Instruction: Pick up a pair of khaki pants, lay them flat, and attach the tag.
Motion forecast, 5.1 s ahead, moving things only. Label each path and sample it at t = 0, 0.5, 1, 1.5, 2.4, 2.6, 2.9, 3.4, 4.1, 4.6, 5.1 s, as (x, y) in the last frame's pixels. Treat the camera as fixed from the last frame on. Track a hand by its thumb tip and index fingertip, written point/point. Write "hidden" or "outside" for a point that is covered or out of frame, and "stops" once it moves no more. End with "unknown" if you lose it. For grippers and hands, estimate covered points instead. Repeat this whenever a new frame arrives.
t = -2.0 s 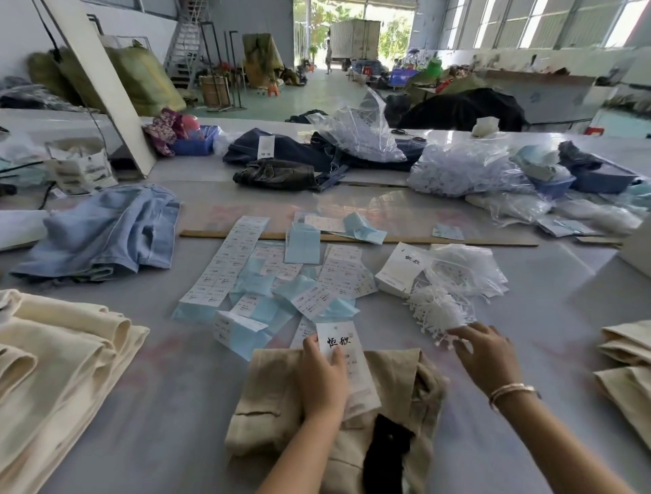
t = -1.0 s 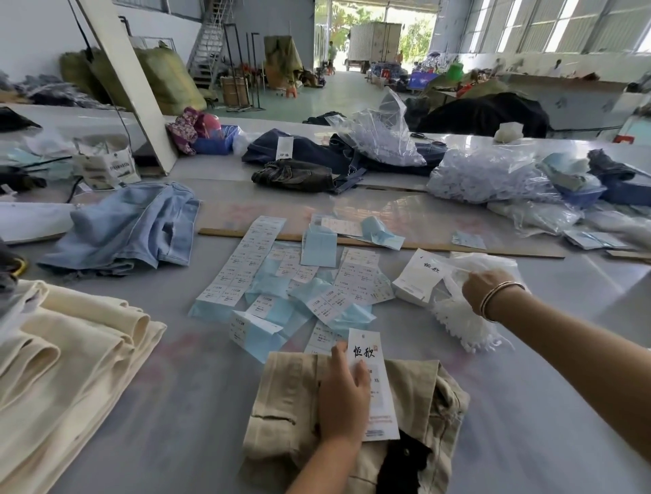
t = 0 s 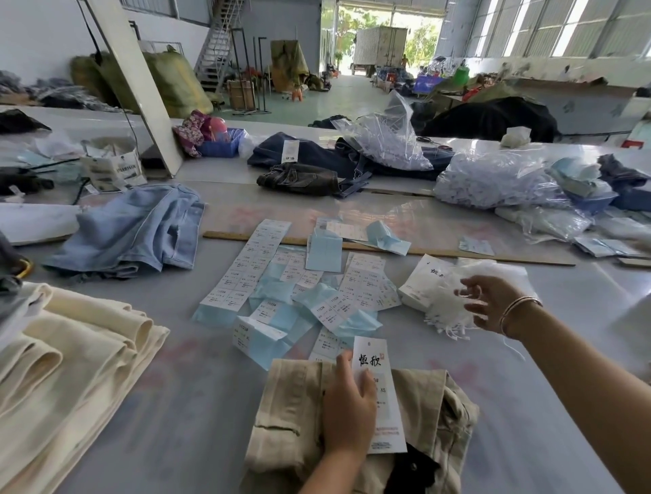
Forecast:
white paper hang tag: (378, 395) (305, 424) (259, 447) (317, 410) (314, 445) (315, 445) (318, 442) (318, 419) outside stops
white tag string: (474, 293) (375, 394) (356, 404) (349, 378) (340, 383) (340, 384) (342, 383) (338, 374) (287, 415) (354, 417) (353, 419)
left hand: (368, 370)/(359, 355) (326, 393)/(334, 353) (346, 403)/(332, 378) (314, 388)/(329, 390) (332, 386)/(341, 381) (337, 383)/(343, 383) (332, 378)/(333, 383) (327, 362)/(331, 368) (280, 405)/(274, 412) (281, 412)/(296, 404) (283, 410)/(295, 406)
right hand: (460, 284)/(470, 292) (383, 394)/(377, 385) (360, 418)/(367, 413) (347, 388)/(344, 384) (342, 390)/(340, 386) (343, 391)/(341, 387) (346, 387)/(340, 379) (336, 378)/(337, 386) (280, 417)/(284, 421) (284, 432)/(299, 437) (287, 425)/(300, 430)

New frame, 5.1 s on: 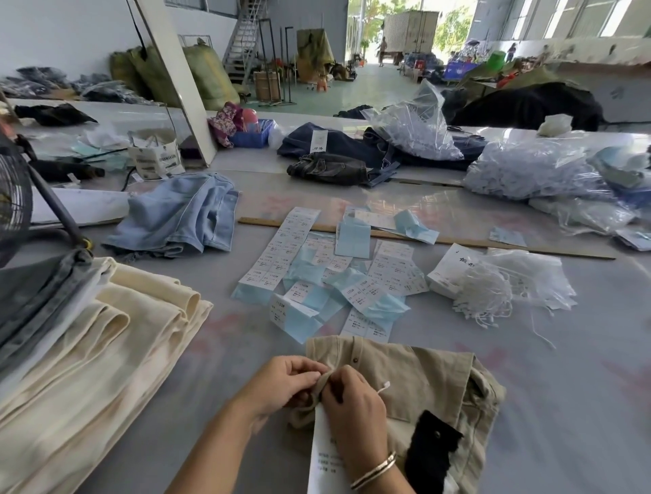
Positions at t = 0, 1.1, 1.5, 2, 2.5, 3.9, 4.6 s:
white paper hang tag: (328, 456) (328, 456) (328, 456) (357, 450) (350, 446) (354, 456) (355, 456)
white tag string: (382, 389) (324, 392) (324, 399) (353, 388) (352, 380) (344, 387) (343, 387)
left hand: (318, 377)/(329, 374) (302, 347)/(308, 359) (317, 349)/(319, 351) (339, 344)/(337, 348) (343, 364)/(345, 366) (337, 365)/(333, 369) (337, 364)/(333, 369)
right hand: (321, 391)/(333, 396) (389, 374)/(387, 365) (367, 428)/(360, 420) (372, 380)/(366, 386) (354, 376)/(351, 362) (348, 376)/(345, 376) (348, 376)/(346, 378)

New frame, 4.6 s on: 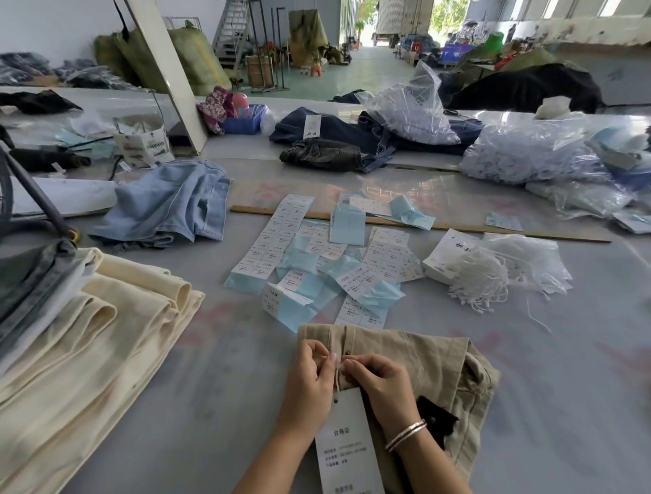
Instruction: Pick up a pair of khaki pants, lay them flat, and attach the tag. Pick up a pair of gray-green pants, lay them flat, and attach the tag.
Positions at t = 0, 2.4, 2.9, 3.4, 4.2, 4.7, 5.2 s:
gray-green pants: (25, 288) hidden hidden hidden (393, 340) (347, 374) (372, 380)

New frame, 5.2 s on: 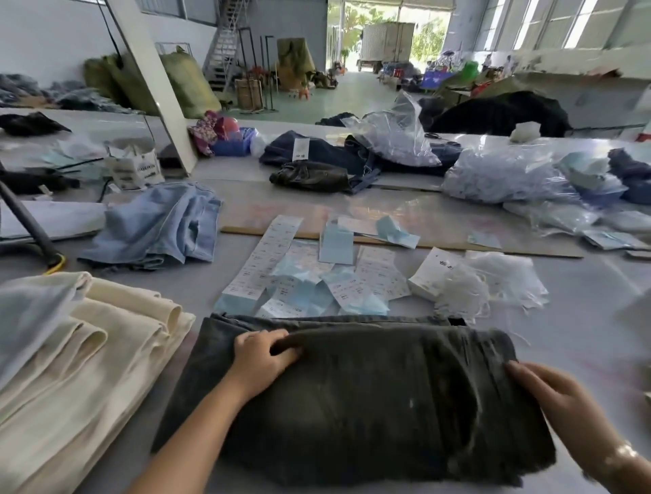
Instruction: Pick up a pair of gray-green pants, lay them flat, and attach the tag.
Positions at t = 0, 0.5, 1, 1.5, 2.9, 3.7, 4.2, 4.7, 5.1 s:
gray-green pants: (361, 397) (356, 396) (317, 388) (313, 389) (322, 392) stops
left hand: (305, 345)/(297, 347) (354, 386)/(345, 353) (352, 389)/(367, 387) (364, 405)/(364, 380) (350, 378)/(367, 384) (363, 401)/(367, 399) (350, 414)/(355, 401) (360, 413)/(366, 398) (357, 413)/(362, 399)
right hand: (509, 361)/(506, 378) (485, 404)/(479, 364) (360, 356)/(368, 354) (397, 375)/(406, 357) (338, 398)/(375, 374) (367, 382)/(376, 385) (369, 402)/(342, 391) (354, 417)/(348, 395) (367, 411)/(349, 386)

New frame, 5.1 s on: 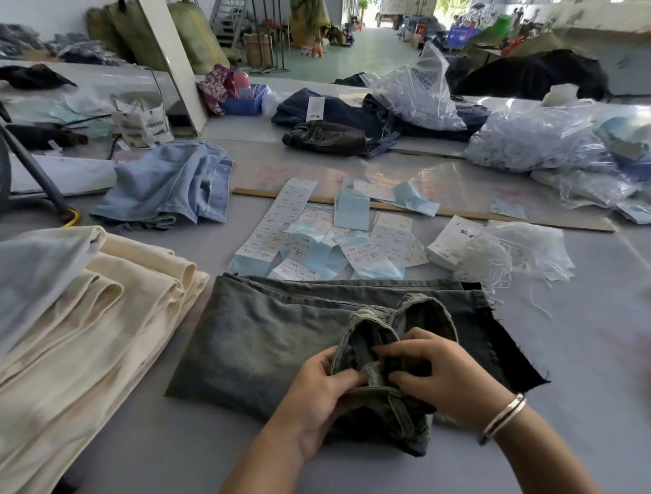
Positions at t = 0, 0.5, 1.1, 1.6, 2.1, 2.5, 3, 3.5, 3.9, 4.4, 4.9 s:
gray-green pants: (341, 354) (361, 362) (343, 387) (353, 366) stops
white paper hang tag: hidden (452, 236) (452, 236) (452, 236) (452, 236) (452, 236) (453, 232) (462, 230) (358, 287) (352, 332) (357, 342)
blue-backed sticker strip: (369, 257) (369, 257) (369, 257) (369, 257) (369, 257) (369, 257) (369, 257) (369, 257) (369, 257) (369, 257) (345, 245)
left hand: (374, 374)/(378, 361) (358, 325)/(362, 311) (344, 338)/(335, 328) (341, 320)/(345, 307) (349, 335)/(355, 329) (350, 331)/(356, 324) (350, 331)/(357, 323) (350, 332)/(356, 323) (349, 270)/(365, 279) (359, 299)/(359, 298) (364, 304)/(365, 302)
right hand: (384, 372)/(366, 348) (514, 341)/(496, 368) (484, 386)/(485, 383) (436, 245)/(438, 244) (448, 245)/(449, 248) (448, 243)/(448, 247) (451, 243)/(455, 245) (468, 216)/(469, 223) (361, 320)/(361, 317) (351, 266)/(342, 253) (351, 261)/(354, 268)

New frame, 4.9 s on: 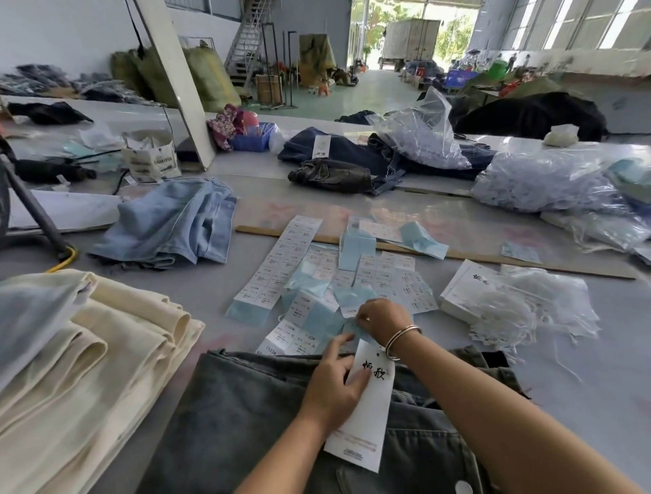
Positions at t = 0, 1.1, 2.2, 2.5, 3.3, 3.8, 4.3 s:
white paper hang tag: (364, 405) (378, 404) (360, 403) (363, 404) (366, 392) (375, 402) (375, 403)
blue-backed sticker strip: (353, 306) (365, 323) (370, 315) stops
left hand: (372, 365)/(374, 360) (373, 362)/(370, 348) (340, 374)/(356, 372) (343, 375)/(358, 373) (375, 365)/(355, 352) (394, 396)/(375, 350) (391, 395)/(370, 355)
right hand: (357, 310)/(360, 316) (363, 312)/(366, 318) (380, 416)/(380, 396) (375, 424)/(374, 402) (425, 383)/(417, 390) (491, 303)/(491, 300) (520, 263)/(519, 263)

